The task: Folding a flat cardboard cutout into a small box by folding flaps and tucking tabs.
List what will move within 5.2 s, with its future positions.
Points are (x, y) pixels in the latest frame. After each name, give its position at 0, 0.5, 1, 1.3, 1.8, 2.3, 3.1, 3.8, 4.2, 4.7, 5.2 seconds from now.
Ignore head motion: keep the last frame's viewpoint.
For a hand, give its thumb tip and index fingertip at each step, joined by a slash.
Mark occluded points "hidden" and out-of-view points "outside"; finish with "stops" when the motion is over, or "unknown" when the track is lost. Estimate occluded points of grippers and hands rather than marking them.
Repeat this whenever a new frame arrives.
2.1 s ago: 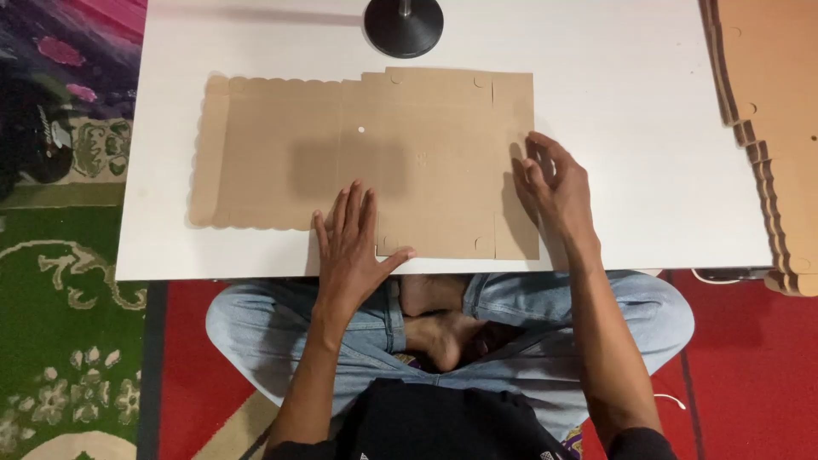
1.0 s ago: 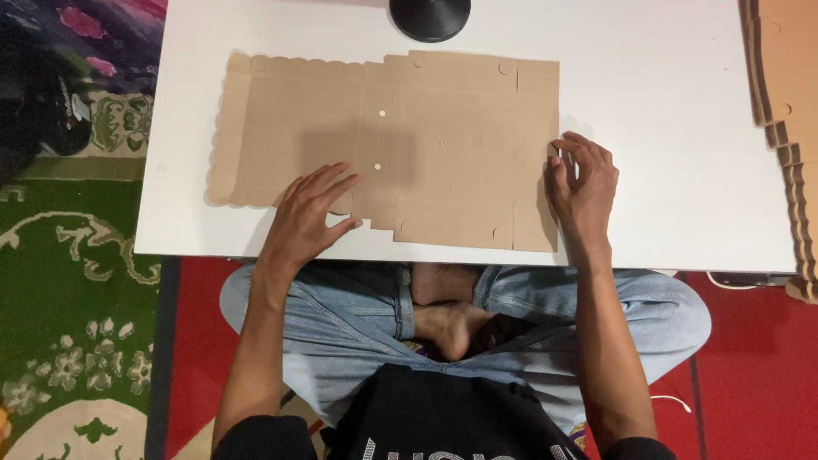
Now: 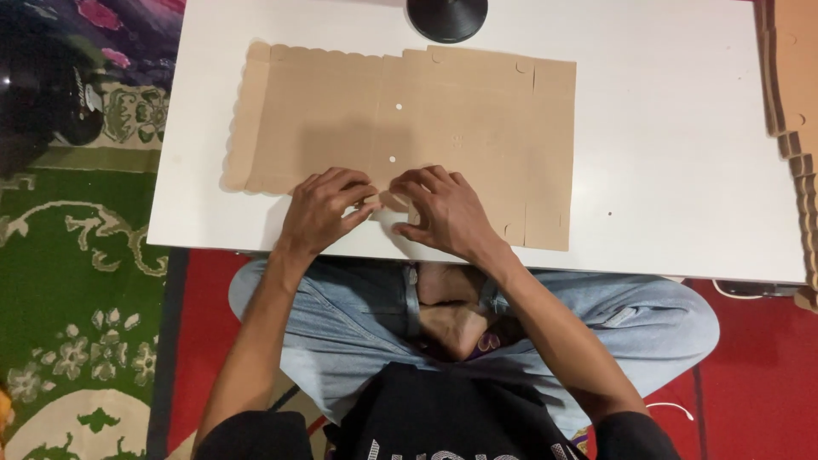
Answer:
brown cardboard box cutout: (409, 141) (411, 141) (420, 140) (423, 142) (427, 141) (438, 141) (442, 139) (446, 139) (448, 140) (439, 135) (439, 135)
left hand: (376, 206)/(372, 194) (374, 193)/(376, 165) (357, 182)/(393, 160) (387, 189)/(395, 175) (404, 185)/(396, 186) (446, 183)/(430, 176) (443, 189)/(445, 178) stops
right hand: (396, 231)/(392, 189) (411, 193)/(407, 188) (460, 100)/(437, 84) (433, 62)/(415, 46) (451, 76)/(445, 74) (465, 81)/(461, 80) (562, 108)/(564, 94) (581, 92)/(589, 79) (590, 97)/(574, 86) (553, 79)/(545, 58) (576, 80)/(548, 84)

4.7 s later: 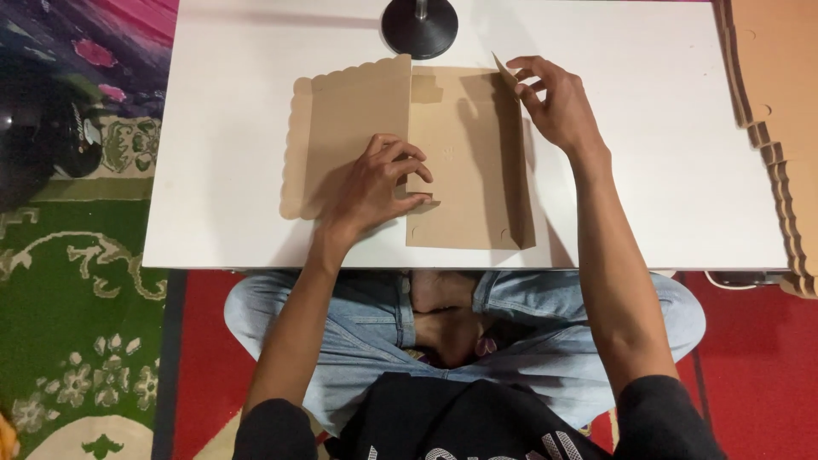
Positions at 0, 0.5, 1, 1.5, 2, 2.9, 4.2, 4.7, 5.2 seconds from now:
left hand: (428, 201)/(425, 183) (427, 201)/(426, 182) (425, 196)/(425, 182) (424, 194)/(426, 180) (424, 194)/(425, 180) (435, 109)/(436, 65) (438, 70)/(442, 54) (444, 79)/(447, 53) (421, 89)/(443, 75)
right hand: (521, 86)/(512, 67) (543, 86)/(518, 91) (544, 169)/(510, 142) (534, 221)/(522, 202) (523, 209)/(521, 184) (540, 103)/(512, 79) (498, 75)/(519, 55) (500, 73)/(515, 56) (494, 69)/(503, 78)

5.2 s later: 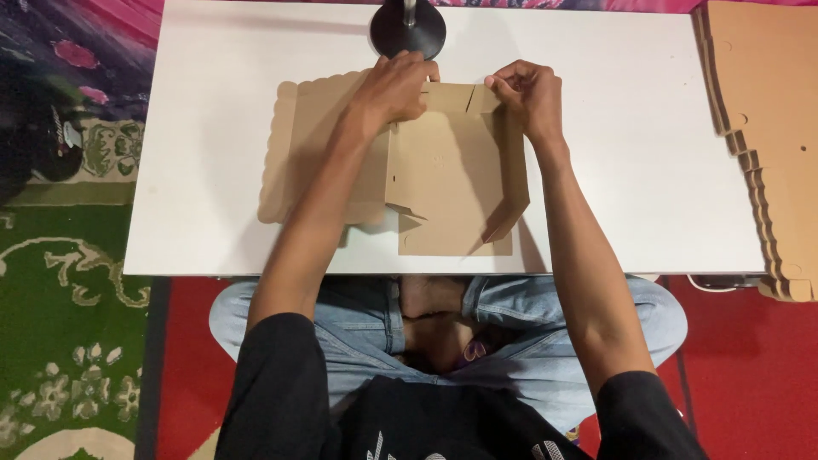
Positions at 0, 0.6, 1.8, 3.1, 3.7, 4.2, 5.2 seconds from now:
brown cardboard box cutout: (409, 161) (389, 159) (432, 143) stops
left hand: (412, 96)/(433, 82) (409, 81)/(435, 96) (513, 227)/(506, 183) (494, 225)/(493, 203) (497, 225)/(488, 204) (488, 232)/(489, 226) (493, 226)/(493, 195)
right hand: (484, 78)/(492, 87) (489, 129)/(478, 129) (504, 194)/(518, 191) (507, 231)/(503, 240) (498, 231)/(503, 243) stops

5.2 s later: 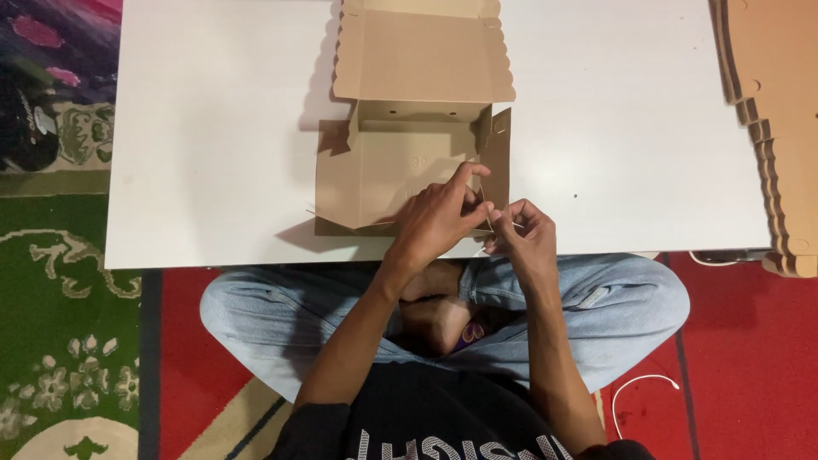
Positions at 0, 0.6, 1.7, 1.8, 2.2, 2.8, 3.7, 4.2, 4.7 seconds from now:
left hand: (486, 208)/(485, 174) (481, 218)/(486, 178) (477, 214)/(486, 169) (475, 215)/(486, 169) (474, 213)/(482, 171) (474, 167)/(473, 145) (478, 118)/(476, 123) (475, 126)/(476, 116) (493, 126)/(479, 114)
right hand: (489, 209)/(496, 223) (493, 213)/(499, 224) (484, 220)/(499, 226) (490, 220)/(501, 229) (492, 214)/(511, 194) (501, 155)/(508, 151) (493, 122)/(492, 132) (490, 118)/(489, 133) (491, 123)/(496, 136)

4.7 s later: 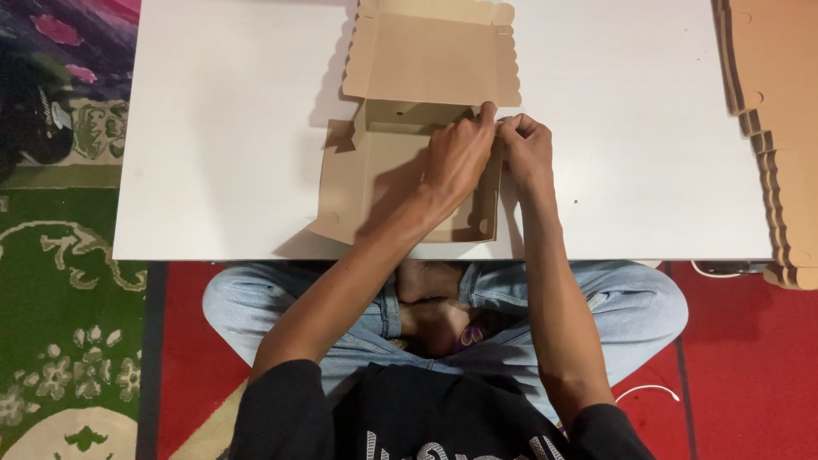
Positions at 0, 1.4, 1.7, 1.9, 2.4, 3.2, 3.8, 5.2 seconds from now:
brown cardboard box cutout: (422, 124) (419, 122) (437, 122) (465, 125) (468, 123) (474, 128) (487, 128) (487, 129)
left hand: (497, 131)/(483, 120) (474, 151)/(486, 132) (470, 157)/(477, 137) (409, 147)/(415, 128) (366, 212)/(367, 203) (364, 208)/(365, 172) (411, 221)/(401, 193) (418, 217)/(407, 182)
right hand: (494, 128)/(500, 141) (492, 121)/(494, 135) (517, 120)/(521, 128) (545, 120)/(554, 127) (420, 228)/(421, 200) (408, 264)/(413, 243) (428, 238)/(436, 221) (425, 216)/(427, 202)

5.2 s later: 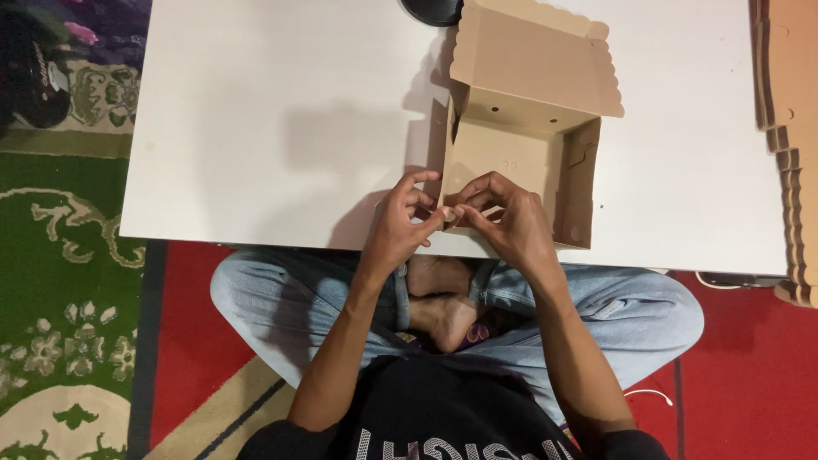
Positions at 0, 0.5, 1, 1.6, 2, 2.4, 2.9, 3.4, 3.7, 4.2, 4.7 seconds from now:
left hand: (446, 214)/(435, 177) (444, 211)/(433, 173) (440, 212)/(428, 171) (444, 212)/(444, 193) (447, 167)/(440, 152) (468, 119)/(457, 104) (466, 117)/(458, 114) (448, 116)/(445, 118) (453, 116)/(449, 122) (456, 122)/(448, 126) (460, 122)/(443, 133)
right hand: (454, 214)/(458, 199) (459, 220)/(453, 184) (453, 216)/(451, 182) (457, 215)/(456, 170) (461, 211)/(458, 169) (491, 100)/(492, 106) (478, 110)/(474, 117) (479, 120)/(468, 112) (483, 118)/(468, 111) (474, 116)/(468, 113) (474, 118)/(463, 115)

